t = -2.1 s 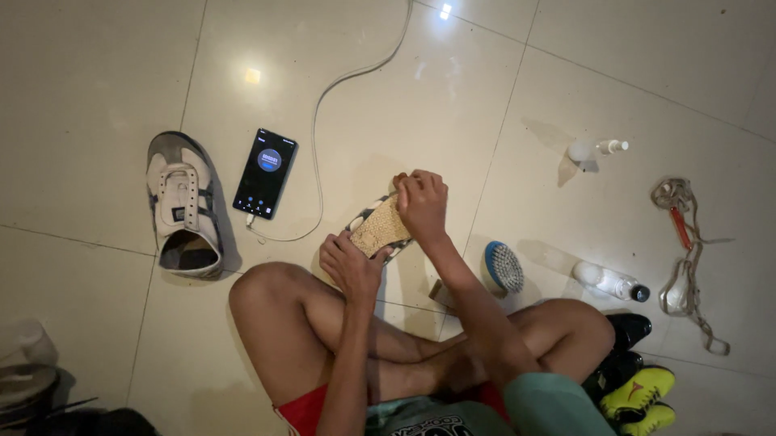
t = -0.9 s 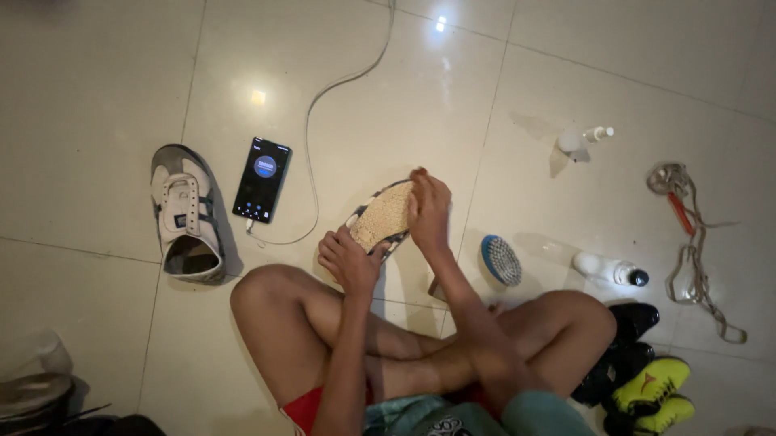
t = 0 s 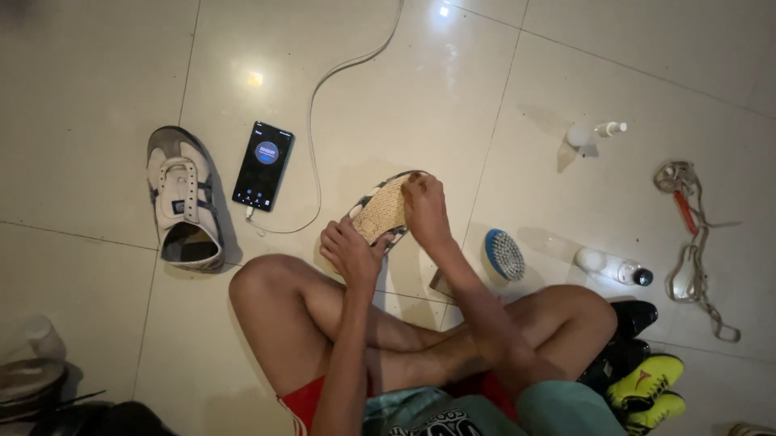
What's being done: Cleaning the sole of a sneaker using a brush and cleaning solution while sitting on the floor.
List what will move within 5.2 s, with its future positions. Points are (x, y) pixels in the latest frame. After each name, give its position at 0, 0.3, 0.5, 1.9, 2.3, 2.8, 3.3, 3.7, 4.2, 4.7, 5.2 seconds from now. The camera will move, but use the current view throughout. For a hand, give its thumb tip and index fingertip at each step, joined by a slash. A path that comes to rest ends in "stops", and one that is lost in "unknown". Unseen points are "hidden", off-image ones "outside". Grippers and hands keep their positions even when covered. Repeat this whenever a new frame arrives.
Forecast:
white striped sneaker with tan sole: (383, 212) (391, 211) (391, 211) (393, 212) (389, 213) (392, 215) (394, 214) (390, 214) (394, 220) (406, 244) (410, 263)
brown cloth: (412, 184) (425, 206) (438, 202) (415, 212) (422, 194) (485, 167) (446, 174) (425, 194) (447, 237) (428, 241) (463, 215)
left hand: (392, 241)/(350, 221) (392, 242)/(350, 221) (393, 243)/(350, 220) (393, 243)/(352, 223) (392, 243)/(351, 222) (393, 246)/(352, 225) (392, 246)/(352, 224) (392, 245)/(351, 223) (388, 249)/(356, 227) (405, 261)/(375, 242) (415, 274)/(391, 254)
right hand: (404, 192)/(403, 185) (419, 217)/(420, 212) (434, 208)/(435, 200) (410, 223)/(407, 209) (411, 197)/(424, 172) (496, 164)/(505, 158) (446, 173)/(445, 171) (425, 200)/(424, 193) (458, 226)/(467, 219) (407, 254)/(410, 246) (444, 232)/(446, 219)

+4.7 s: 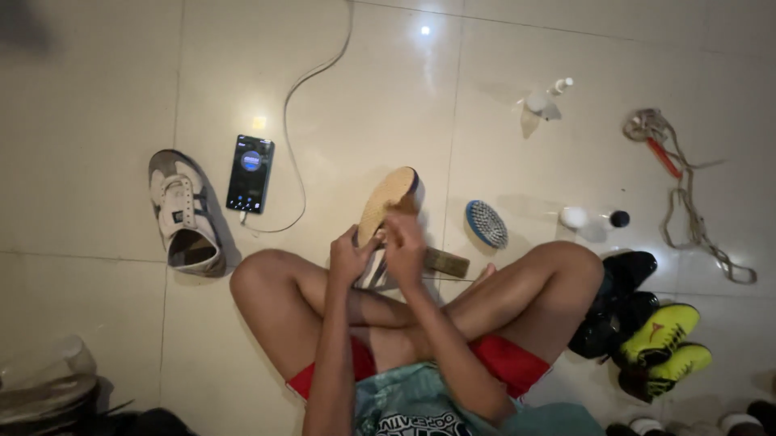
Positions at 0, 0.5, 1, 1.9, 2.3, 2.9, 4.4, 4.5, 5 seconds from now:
white striped sneaker with tan sole: (387, 220) (392, 235) (401, 220) (397, 236) (406, 230) (405, 232) (392, 227) (397, 230) (388, 235)
brown cloth: (403, 210) (432, 182) (448, 181) (416, 200) (438, 220) (423, 193) (418, 178) (413, 158) (404, 191)
left hand: (387, 235)/(360, 225) (395, 243)/(375, 232) (393, 247)/(363, 226) (385, 240)/(379, 237) (388, 242)/(383, 237) (386, 242)/(382, 239) (393, 234)/(372, 226) (401, 237)/(379, 225) (388, 234)/(371, 227)
right hand: (385, 225)/(386, 217) (419, 202)/(417, 188) (468, 166)/(467, 161) (412, 214)/(406, 207) (442, 182)/(431, 178) (429, 176)/(418, 182) (431, 173)/(425, 168) (420, 156)/(417, 142) (404, 214)/(406, 197)

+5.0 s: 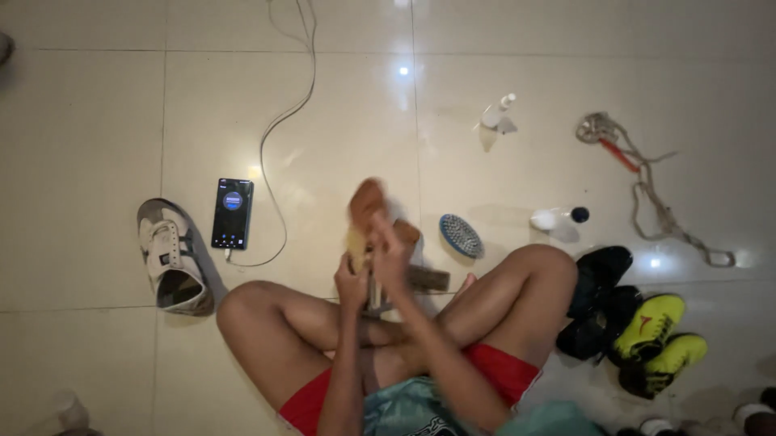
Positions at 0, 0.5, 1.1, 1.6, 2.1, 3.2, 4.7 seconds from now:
white striped sneaker with tan sole: (369, 254) (324, 235) (312, 228) (275, 256) (293, 247) (294, 245) (383, 248)
brown cloth: (371, 208) (533, 277) (593, 356) (368, 272) (428, 219) (416, 207) (575, 369)
rectangular wooden brush: (428, 280) (428, 280) (428, 280) (428, 280) (428, 280) hidden (432, 230)
left hand: (367, 253)/(353, 249) (339, 247)/(306, 253) (318, 249)/(292, 244) (275, 270)/(270, 265) (288, 265)/(282, 256) (289, 261)/(286, 254) (364, 275)/(356, 251)
right hand: (374, 230)/(374, 214) (564, 266)/(577, 260) (630, 373)/(615, 347) (355, 292)/(347, 274) (427, 237)/(431, 224) (424, 209)/(421, 189) (427, 249)/(446, 225)

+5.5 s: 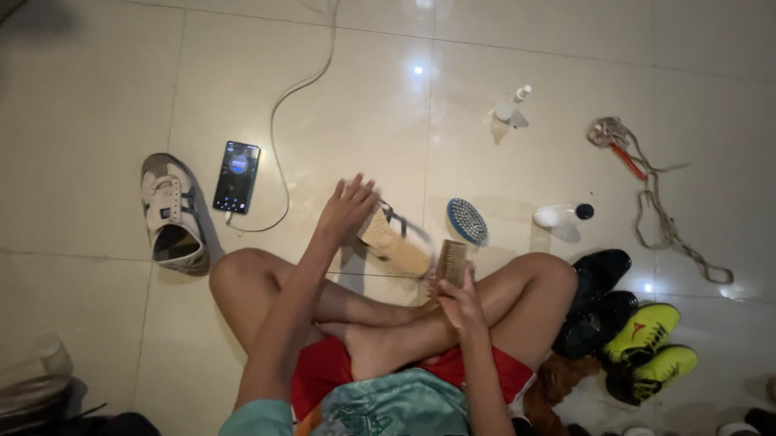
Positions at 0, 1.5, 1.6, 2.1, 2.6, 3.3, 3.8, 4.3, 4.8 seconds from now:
white striped sneaker with tan sole: (388, 236) (388, 223) (389, 223) (389, 226) (391, 225) (387, 221) (390, 223) (388, 219) (388, 217)
rectangular wooden brush: (452, 265) (390, 243) (387, 228) (385, 246) (380, 253) (379, 223) (378, 250) (380, 218) (368, 226)
left hand: (370, 228)/(377, 200) (388, 265)/(361, 228) (387, 265)/(361, 227) (379, 261)/(359, 227) (375, 263)/(352, 233) (382, 269)/(353, 231) (377, 263)/(354, 232) (382, 264)/(353, 231) (376, 262)/(354, 231)
right hand: (443, 280)/(456, 260) (390, 260)/(396, 236) (386, 245)/(391, 223) (384, 260)/(382, 238) (384, 269)/(382, 247) (387, 239)/(381, 228) (381, 266)/(388, 242) (378, 233)/(387, 211) (371, 239)/(372, 220)

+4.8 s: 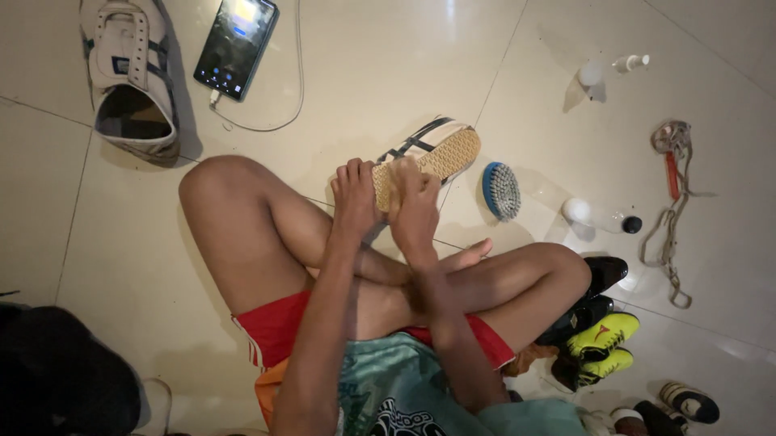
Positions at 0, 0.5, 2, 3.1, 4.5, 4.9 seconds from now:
rectangular wooden brush: (405, 178) (405, 190) (437, 145) (427, 156) (416, 177) (454, 150)
right hand: (392, 186)/(400, 163) (393, 198)/(397, 177) (422, 162)/(429, 140) (410, 169)/(419, 149) (413, 193)/(415, 171) (436, 155)/(452, 138)

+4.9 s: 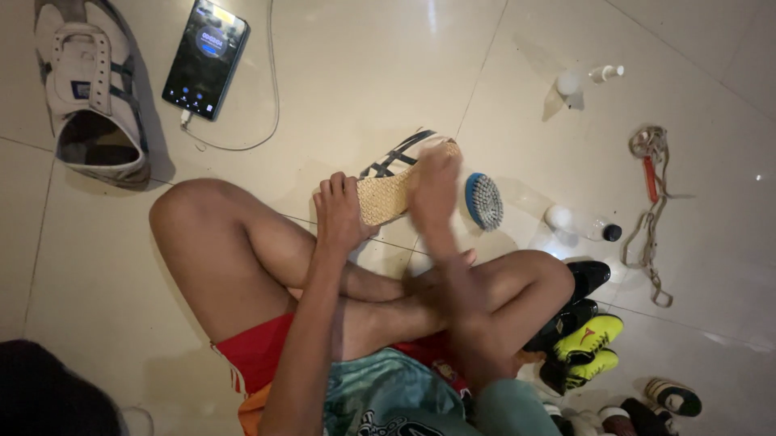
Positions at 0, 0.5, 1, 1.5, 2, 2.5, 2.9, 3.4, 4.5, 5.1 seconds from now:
rectangular wooden brush: (436, 162) (454, 142) (447, 153) (417, 180) (393, 194) (378, 206) (441, 156) (433, 234) (437, 243) (437, 243)
clear bottle with black cap: (583, 225) (583, 225) (583, 225) (583, 225) (583, 225) (583, 225) (583, 225) (583, 225) (603, 233) (477, 235)
left hand: (375, 230)/(355, 185) (378, 229)/(357, 186) (377, 228)/(356, 186) (379, 230)/(356, 186) (379, 230)/(357, 186) (371, 220)/(356, 186) (379, 228)/(358, 182) (381, 230)/(358, 180) (366, 246)/(351, 246) (365, 258)/(353, 258)
right hand: (418, 167)/(434, 150) (439, 146)/(460, 136) (435, 157)/(438, 147) (411, 189)/(404, 176) (384, 205)/(382, 189) (376, 209)/(382, 202) (430, 161)/(432, 155) (445, 218)/(441, 215) (599, 231)/(578, 217) (499, 236)/(504, 231)

